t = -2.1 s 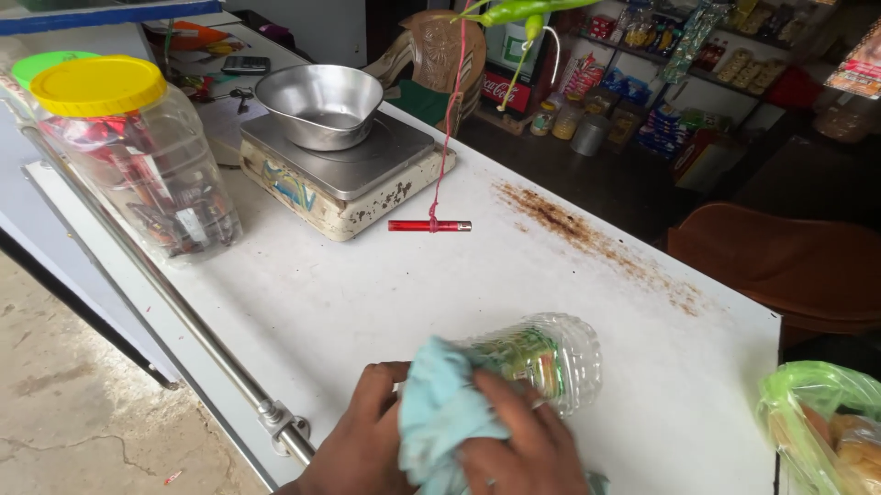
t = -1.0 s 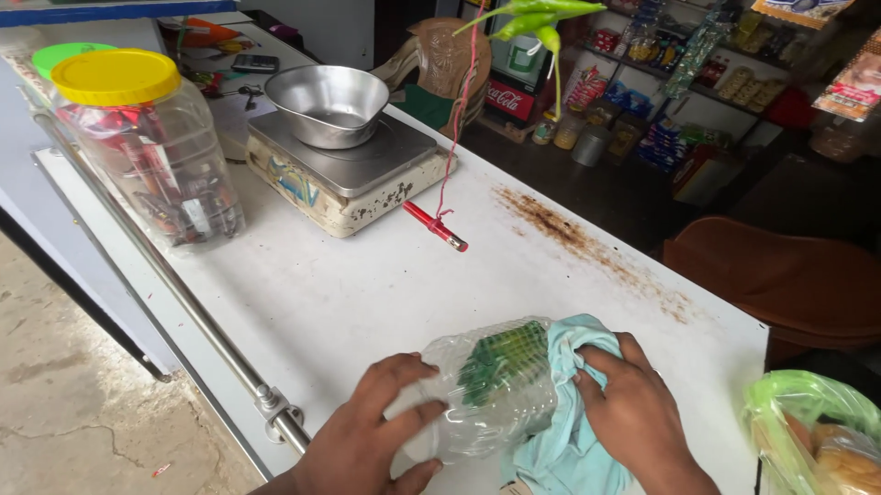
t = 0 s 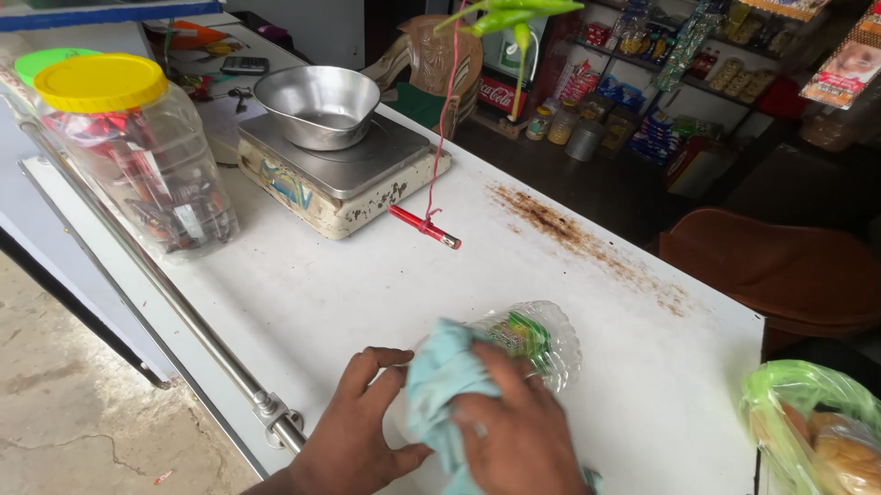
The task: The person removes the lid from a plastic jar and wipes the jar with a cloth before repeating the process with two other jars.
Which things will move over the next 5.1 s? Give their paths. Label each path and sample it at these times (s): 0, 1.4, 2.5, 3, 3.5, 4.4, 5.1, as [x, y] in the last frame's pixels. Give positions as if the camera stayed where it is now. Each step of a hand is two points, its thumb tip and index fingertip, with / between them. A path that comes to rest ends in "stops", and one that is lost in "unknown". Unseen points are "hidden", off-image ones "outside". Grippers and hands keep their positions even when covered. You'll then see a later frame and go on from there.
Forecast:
clear plastic jar with green packets: [493, 364] [495, 383] [493, 373] [487, 381] [490, 376] [481, 370] [495, 385]
light blue cloth: [452, 392] [477, 376] [567, 390] [567, 387] [497, 386] [567, 391] [582, 392]
left hand: [424, 457]/[425, 377] [425, 467]/[430, 403] [419, 458]/[445, 403] [416, 469]/[444, 411] [408, 462]/[437, 416] [429, 448]/[420, 350] [404, 459]/[448, 415]
right hand: [455, 424]/[456, 405] [473, 406]/[480, 388] [559, 356]/[564, 345] [553, 341]/[559, 336] [493, 386]/[493, 364] [555, 341]/[569, 331] [574, 338]/[592, 331]

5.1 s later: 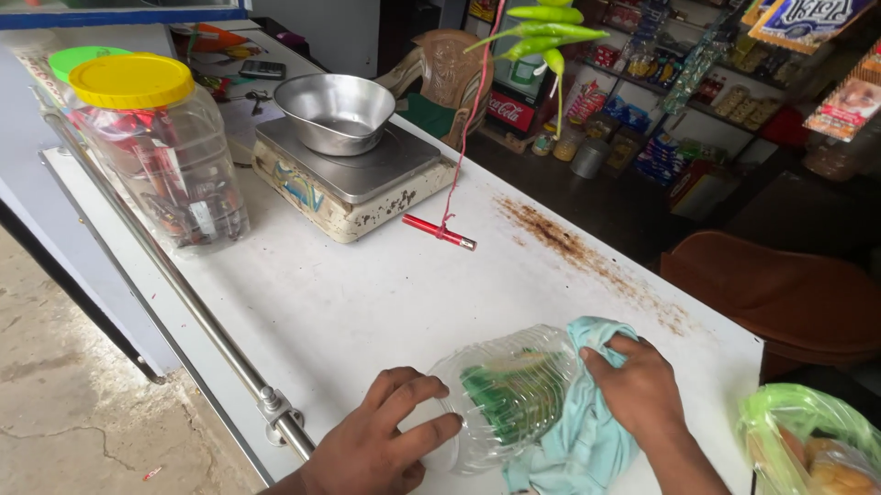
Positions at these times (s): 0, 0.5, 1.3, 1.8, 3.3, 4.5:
clear plastic jar with green packets: [502, 396] [489, 406] [501, 395] [495, 398] [462, 355] [471, 324]
light blue cloth: [585, 408] [532, 402] [494, 388] [574, 399] [550, 400] [491, 302]
left hand: [408, 466]/[456, 423] [409, 468]/[456, 425] [406, 466]/[447, 413] [405, 473]/[446, 415] [411, 438]/[411, 351] [424, 381]/[432, 316]
right hand: [579, 353]/[597, 348] [513, 384]/[518, 370] [494, 419]/[500, 397] [568, 348]/[574, 340] [539, 334]/[552, 320] [485, 307]/[496, 295]

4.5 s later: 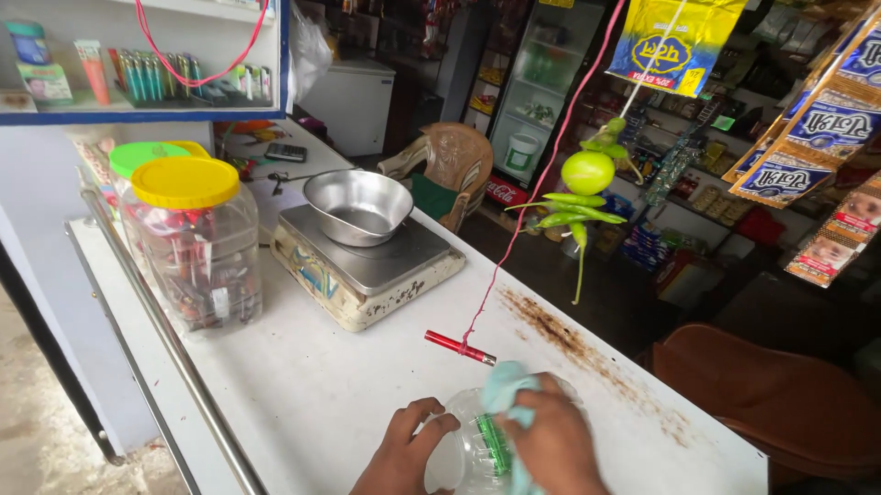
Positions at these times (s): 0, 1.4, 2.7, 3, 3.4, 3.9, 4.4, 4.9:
clear plastic jar with green packets: [493, 433] [502, 449] [512, 448] [497, 454] [497, 452] [506, 438] [512, 457] [510, 460]
light blue cloth: [512, 410] [546, 467] [520, 460] [556, 490] [577, 494] [508, 461] outside [590, 492]
left hand: [445, 493]/[455, 423] outside/[476, 454] outside/[473, 450] outside/[473, 450] outside/[453, 418] outside/[464, 434] outside/[483, 463] outside/[480, 470]
right hand: [507, 416]/[516, 403] [548, 454]/[550, 439] [515, 455]/[527, 457] [555, 432]/[564, 427] [577, 429]/[596, 427] [514, 471]/[524, 467] [582, 457]/[601, 458] [578, 437]/[597, 449]

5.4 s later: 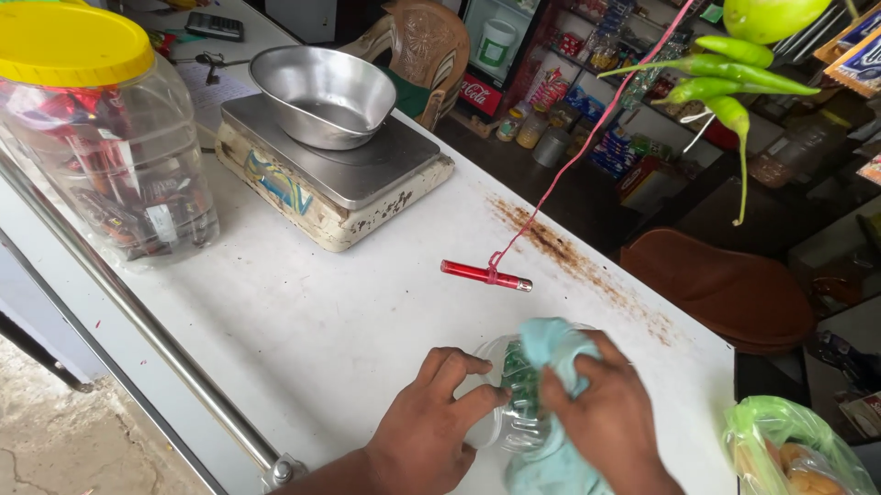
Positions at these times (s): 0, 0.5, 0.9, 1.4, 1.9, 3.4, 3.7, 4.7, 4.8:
clear plastic jar with green packets: [526, 389] [527, 383] [551, 385] [545, 403] [536, 407] [555, 401] [547, 408] [531, 399] [522, 398]
light blue cloth: [553, 399] [602, 411] [520, 395] [616, 401] [604, 411] [527, 402] [620, 425] [604, 409] [601, 411]
left hand: [463, 447]/[504, 402] [498, 437]/[470, 346] [480, 454]/[493, 370] [465, 456]/[514, 401] [469, 459]/[516, 404] [478, 461]/[498, 390] [476, 463]/[499, 390] [476, 463]/[493, 384] [486, 455]/[473, 360]
right hand: [546, 377]/[566, 384] [605, 358]/[626, 377] [519, 418]/[544, 418] [608, 383]/[624, 389] [590, 361]/[613, 376] [521, 423]/[536, 408] [614, 371]/[631, 390] [609, 342]/[627, 337] [608, 344]/[625, 341]

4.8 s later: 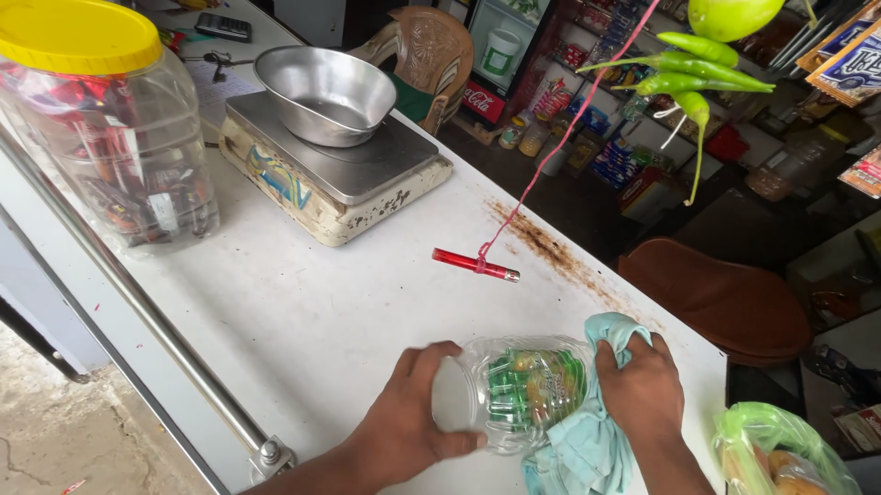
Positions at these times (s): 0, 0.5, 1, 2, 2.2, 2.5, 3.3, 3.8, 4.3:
clear plastic jar with green packets: [515, 393] [514, 387] [522, 393] [530, 400] [535, 394] [534, 405] [531, 389] stops
light blue cloth: [595, 412] [569, 411] [593, 409] [594, 419] [524, 405] [612, 414] [572, 409] [611, 400] [535, 394]
left hand: [478, 448]/[468, 355] [459, 448]/[487, 375] [463, 456]/[487, 379] [460, 461]/[499, 392] [459, 459]/[495, 390] [462, 446]/[516, 416] [456, 453]/[500, 386] [446, 443]/[499, 392] [449, 446]/[494, 388]
right hand: [602, 346]/[620, 344] [564, 380]/[579, 383] [600, 354]/[611, 352] [591, 384]/[608, 384] [522, 415]/[536, 400] [616, 354]/[636, 359] [562, 410]/[566, 395] [606, 377]/[614, 372] [522, 411]/[534, 395]

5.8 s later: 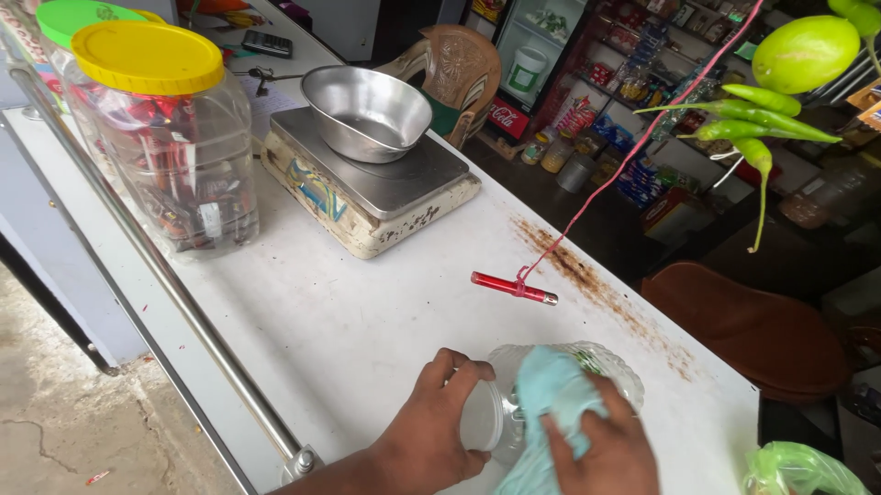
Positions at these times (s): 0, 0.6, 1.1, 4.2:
clear plastic jar with green packets: [551, 401] [557, 417] [547, 415] [588, 412]
light blue cloth: [551, 412] [559, 419] [616, 428] [583, 446]
left hand: [479, 462]/[493, 376] [472, 470]/[511, 402] [480, 475]/[514, 397] unknown
right hand: [545, 426]/[561, 422] [559, 413]/[576, 406] [619, 391]/[632, 392] [587, 420]/[598, 398]

